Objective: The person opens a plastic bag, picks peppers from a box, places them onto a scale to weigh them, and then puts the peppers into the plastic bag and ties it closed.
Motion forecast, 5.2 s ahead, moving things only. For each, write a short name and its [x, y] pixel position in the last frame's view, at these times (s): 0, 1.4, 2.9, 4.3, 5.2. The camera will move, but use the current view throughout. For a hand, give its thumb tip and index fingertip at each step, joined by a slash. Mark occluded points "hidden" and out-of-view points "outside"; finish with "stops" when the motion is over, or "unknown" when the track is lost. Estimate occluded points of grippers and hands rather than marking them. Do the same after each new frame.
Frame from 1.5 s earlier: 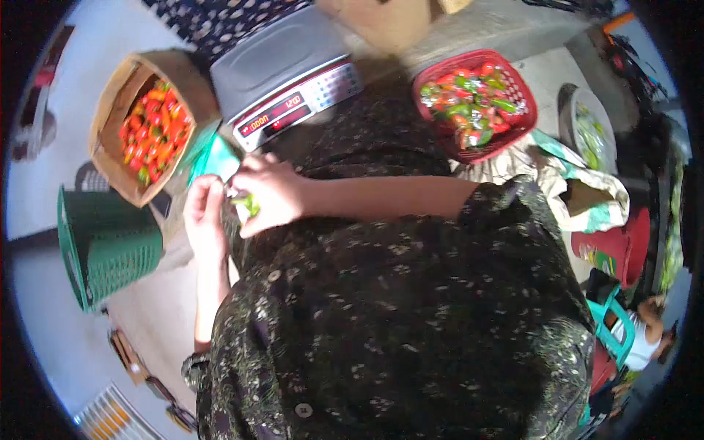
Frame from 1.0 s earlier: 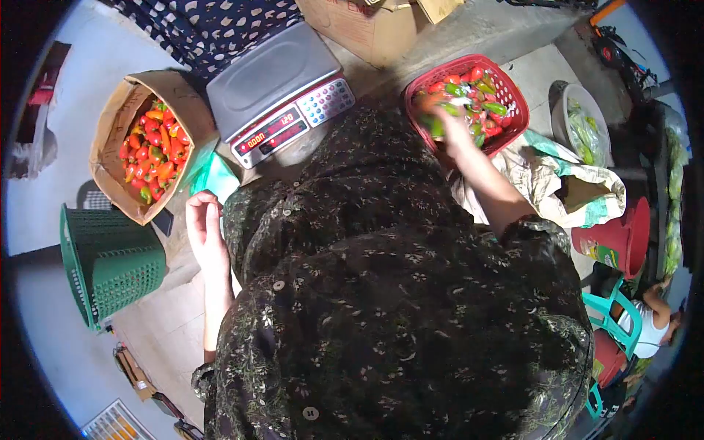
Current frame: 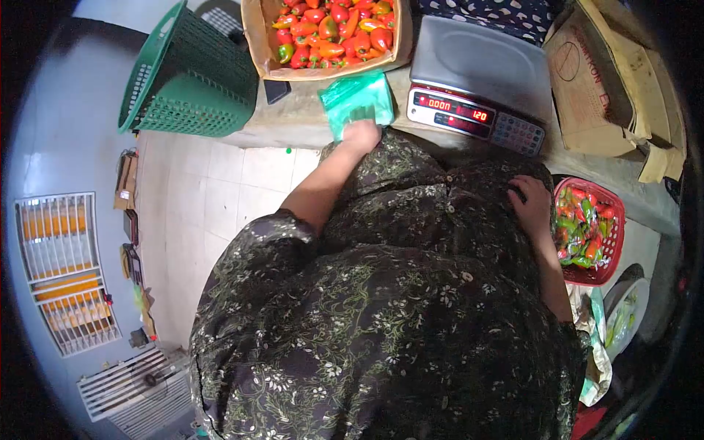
clear plastic bag: [357, 108] [450, 151] [461, 188] [474, 141] [462, 158]
left hand: [377, 126]/[369, 113] [390, 91]/[398, 102] [436, 173]/[430, 165] [474, 179]/[465, 171] [451, 206]/[457, 199]
right hand: [511, 194]/[514, 183] outside [491, 177]/[500, 185] [468, 172]/[470, 172] [448, 211]/[458, 204]

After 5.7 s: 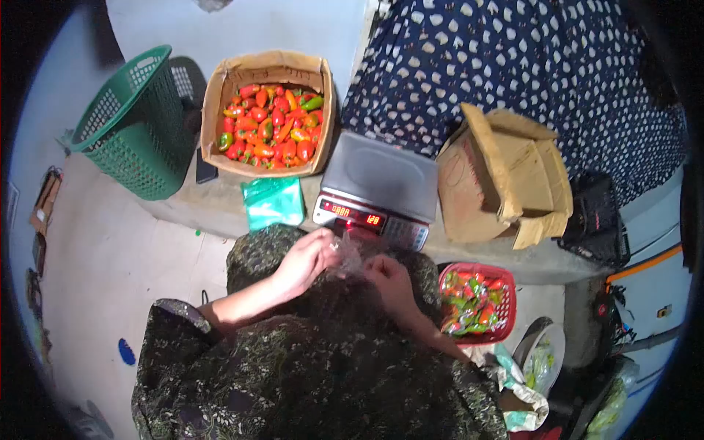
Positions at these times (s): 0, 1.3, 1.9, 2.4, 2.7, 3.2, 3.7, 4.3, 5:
curved green pepper: [313, 103] [313, 103] [313, 103] [313, 103] [313, 103] [313, 103] [319, 100] [290, 80] hidden
left hand: [328, 238]/[333, 238] [334, 237]/[333, 233] [330, 240]/[336, 233] [323, 230]/[324, 221] [326, 258]/[338, 262] [298, 134]/[300, 130] [324, 116]/[322, 98] [287, 94]/[293, 83] [315, 136]/[319, 126]
right hand: [368, 271]/[369, 274] [354, 277]/[362, 274] [368, 272]/[366, 259] [377, 264]/[380, 255] [384, 254]/[385, 235] [364, 269]/[359, 260] [366, 269]/[361, 262] [367, 265]/[363, 259] [364, 269]/[362, 265]

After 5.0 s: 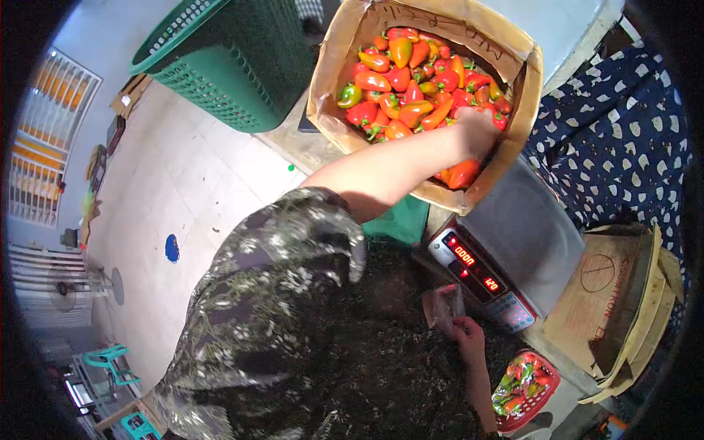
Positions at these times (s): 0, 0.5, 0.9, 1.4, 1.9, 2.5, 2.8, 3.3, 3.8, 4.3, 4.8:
long green pepper: hidden hidden hidden hidden [483, 133] [541, 259] [533, 258] [537, 253] stops
curved green pepper: hidden hidden hidden hidden hidden [566, 227] [549, 225] stops
left hand: [482, 150]/[489, 136] [429, 61]/[433, 39] [488, 135]/[490, 125] [491, 131]/[489, 123] [487, 121]/[480, 113] [556, 252]/[552, 242] [552, 252]/[557, 220] [460, 159]/[460, 134] [435, 109]/[428, 95] [428, 123]/[430, 103] [540, 237]/[554, 218]

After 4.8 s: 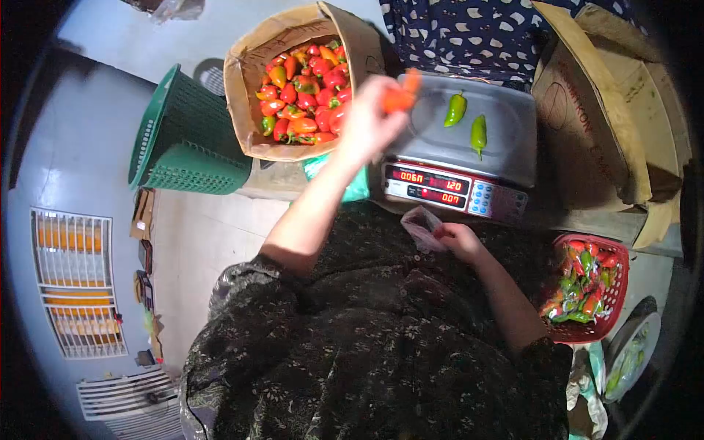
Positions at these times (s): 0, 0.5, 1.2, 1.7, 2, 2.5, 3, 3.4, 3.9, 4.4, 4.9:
yellow-orange pepper: [411, 82] [426, 98] [441, 115] stops
long orange-red pepper: [394, 100] [450, 132] [449, 140] stops
short red pepper: hidden hidden hidden hidden hidden hidden hidden hidden [287, 125] [294, 101] [477, 100]
left hand: [401, 109]/[394, 87] [451, 133]/[437, 103] [426, 223]/[431, 218] [409, 232]/[432, 218] [323, 124]/[326, 114] [313, 132]/[309, 119] [311, 131]/[311, 118] [311, 131]/[302, 121] [276, 113]/[288, 114] [284, 104]/[279, 99] [483, 109]/[464, 96]

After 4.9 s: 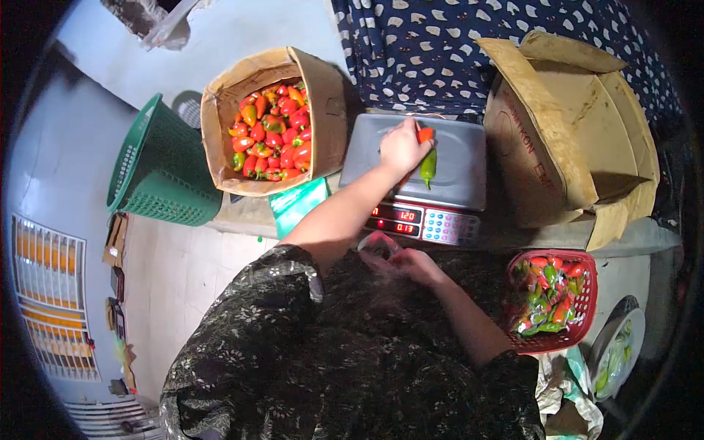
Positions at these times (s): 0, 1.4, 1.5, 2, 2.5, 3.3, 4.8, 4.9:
clear plastic bag: [380, 253] [382, 259] [381, 256] [382, 257] [384, 234] [418, 240] [414, 232] [398, 233]
long green pepper: [429, 166] [429, 166] [429, 166] [435, 168] [385, 240] [427, 253] hidden hidden
yellow-orange pepper: [395, 151] [395, 151] [395, 151] [395, 151] [395, 151] [397, 150] [433, 234] [430, 237]
left hand: [430, 143]/[414, 133] [381, 246]/[393, 239] [395, 216]/[406, 206] [427, 195]/[435, 179] [395, 254]/[400, 239] [404, 154]/[405, 138] [413, 251]/[420, 236] [391, 257]/[399, 246]
right hand: [398, 273]/[389, 263] [403, 266]/[395, 254] [404, 265]/[396, 252] [404, 263]/[393, 249] [394, 269]/[391, 236] [442, 244]/[431, 217] [403, 263]/[397, 223] [403, 262]/[397, 223]

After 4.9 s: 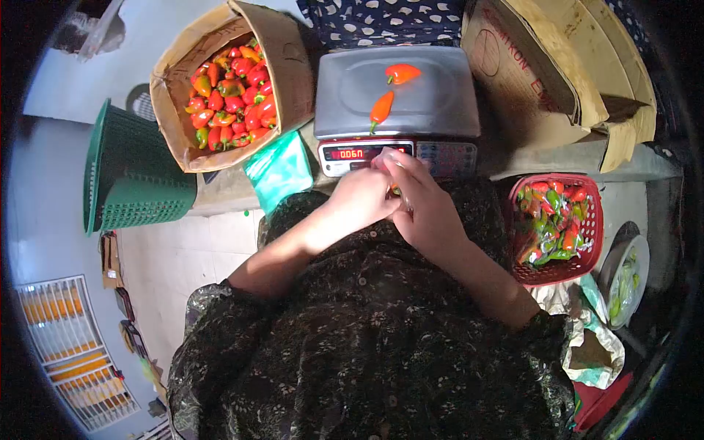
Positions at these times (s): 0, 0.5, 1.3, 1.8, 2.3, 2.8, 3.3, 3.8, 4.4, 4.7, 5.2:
clear plastic bag: [394, 170] [427, 165] [445, 143] [477, 133] [427, 221] [431, 305] [361, 255] [358, 270] [364, 281] [350, 254] [349, 252]
long green pepper: hidden [404, 175] [414, 159] [409, 189] [400, 241] [377, 336] [393, 307] [403, 304] [402, 291] [392, 260] [401, 260]
curved green pepper: hidden hidden hidden hidden [393, 264] [386, 281] [382, 290] [379, 297] [373, 286] [359, 266] [367, 269]
yellow-orange pepper: [427, 172] [409, 195] [417, 177] [467, 175] [409, 297] [416, 288] [420, 283] [402, 269] [395, 254] [367, 236] [378, 239]
long orange-red pepper: [382, 108] [383, 111] hidden hidden hidden hidden hidden hidden hidden [361, 267] [368, 270]
short red pepper: [403, 74] [403, 74] [403, 74] [397, 67] [400, 98] [401, 377] [358, 293] [355, 287] [339, 256] [332, 241] [336, 243]
left hand: [389, 201]/[395, 188] [391, 119]/[394, 103] [431, 126]/[443, 111] [402, 71]/[395, 60] [421, 186]/[434, 168] [538, 160]/[535, 64] [299, 103]/[290, 89] [250, 236]/[300, 219] [328, 316]/[338, 303] [317, 245]/[310, 214] [278, 265]/[286, 251]
right hand: [405, 205]/[390, 159] [458, 182]/[442, 142] [474, 159]/[465, 111] [504, 138]/[494, 90] [453, 139]/[405, 36] unknown

